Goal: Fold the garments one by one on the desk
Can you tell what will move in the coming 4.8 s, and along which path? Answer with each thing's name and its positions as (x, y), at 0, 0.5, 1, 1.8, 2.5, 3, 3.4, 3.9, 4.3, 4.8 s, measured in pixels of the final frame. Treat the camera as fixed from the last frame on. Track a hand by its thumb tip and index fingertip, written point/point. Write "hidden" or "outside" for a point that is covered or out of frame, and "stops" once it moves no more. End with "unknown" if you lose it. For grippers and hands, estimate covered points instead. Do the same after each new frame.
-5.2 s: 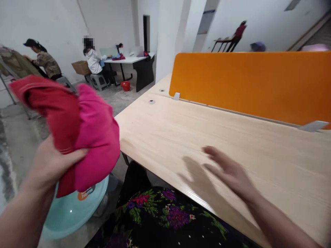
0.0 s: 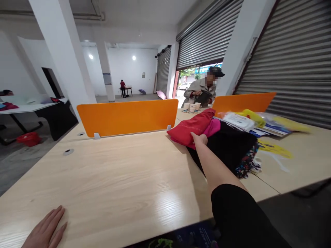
red jacket with white stitching: hidden (129, 164) (111, 185) (118, 193) (147, 181) (135, 195) (126, 197) (114, 192) (110, 195) (133, 188)
left hand: (61, 228)/(63, 210) (64, 228)/(68, 206) (83, 198)/(82, 198) (142, 245)/(148, 243) (108, 216)/(114, 216) (102, 242)/(109, 243) (77, 224)/(83, 225) (80, 179)/(76, 170) (92, 212)/(94, 196) (105, 176)/(107, 167)

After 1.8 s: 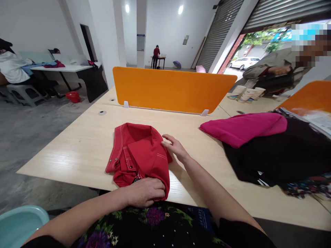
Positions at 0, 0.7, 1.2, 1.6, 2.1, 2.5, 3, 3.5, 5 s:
red jacket with white stitching: (141, 157) (169, 157) (156, 164) (146, 162) (136, 155) (132, 156) (154, 158) (152, 158) (144, 161)
left hand: (155, 200)/(161, 201) (131, 171)/(135, 172) (124, 185)/(129, 188) (108, 167)/(111, 169) (111, 136)/(108, 128) (118, 163)/(120, 153) (129, 140)/(132, 133) (121, 160)/(113, 151) (138, 148)/(135, 140)
right hand: (160, 141)/(159, 135) (223, 163)/(229, 167) (186, 150)/(190, 139) (173, 140)/(172, 139) (190, 154)/(192, 151) (155, 144)/(155, 138) (165, 197)/(170, 195) (159, 190)/(166, 193) (139, 144)/(137, 141)

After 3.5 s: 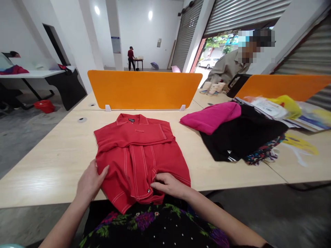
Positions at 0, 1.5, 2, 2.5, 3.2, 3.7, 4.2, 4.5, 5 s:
red jacket with white stitching: (141, 158) (133, 163) (128, 165) (132, 166) (133, 163) (135, 155) (136, 147) stops
left hand: (109, 166)/(100, 159) (126, 151)/(122, 143) unknown
right hand: (150, 187)/(157, 189) (126, 147)/(124, 144) (142, 144)/(137, 139) unknown

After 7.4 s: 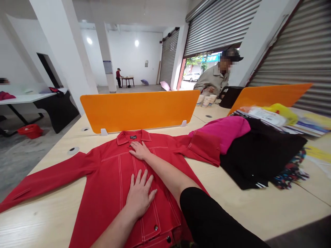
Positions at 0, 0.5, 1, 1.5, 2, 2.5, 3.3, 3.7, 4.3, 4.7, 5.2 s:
left hand: (156, 190)/(153, 176) (156, 190)/(154, 176) (153, 187)/(152, 177) (150, 184)/(150, 176) (144, 180)/(145, 180) (149, 183)/(147, 173) (148, 184)/(147, 172) (151, 184)/(148, 172) (156, 192)/(151, 174) (155, 190)/(151, 173) (154, 188)/(151, 174)
right hand: (130, 151)/(130, 144) (146, 141)/(143, 138) (136, 148)/(139, 148) (132, 147)/(129, 147) (136, 148)/(135, 148) (138, 144)/(136, 145) (130, 148)/(131, 146) (143, 142)/(143, 139) (135, 158)/(134, 150) (185, 153)/(182, 150) (210, 142)/(206, 146)

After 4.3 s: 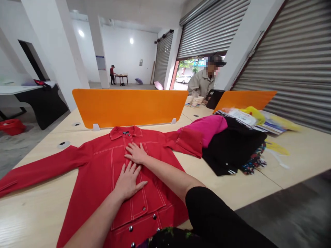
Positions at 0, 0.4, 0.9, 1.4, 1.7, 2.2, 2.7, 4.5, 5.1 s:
left hand: (145, 180)/(140, 165) (144, 179)/(141, 165) (143, 177)/(141, 165) (144, 177)/(142, 165) (143, 176)/(140, 164) (110, 161)/(98, 156) (105, 145)/(107, 136) (76, 141)/(79, 137) (108, 156)/(101, 150)
right hand: (126, 151)/(125, 145) (171, 146)/(169, 143) (193, 136)/(190, 140) unknown

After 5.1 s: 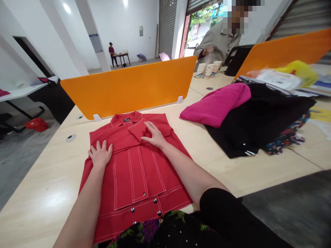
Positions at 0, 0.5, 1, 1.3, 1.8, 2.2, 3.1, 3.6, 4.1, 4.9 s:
red jacket with white stitching: (134, 164) (134, 165) (134, 167) (133, 168) (134, 165) (133, 165) (133, 165) (133, 165) (131, 168) (136, 184)
left hand: (111, 145)/(104, 140) (109, 145)/(101, 142) (109, 145)/(101, 142) (95, 144)/(95, 145) (94, 134)/(94, 135) (108, 137)/(107, 131) (124, 190)/(123, 175) (103, 241)/(104, 212) (84, 238)/(85, 211) outside/(59, 245)
right hand: (141, 137)/(144, 122) (135, 132)/(136, 130) (153, 132)/(152, 126) (143, 141)/(144, 135) (148, 135)/(147, 132) (149, 135)/(151, 128) (153, 133)/(156, 125) (181, 163)/(175, 153) (193, 176)/(189, 155) (217, 192)/(214, 186)

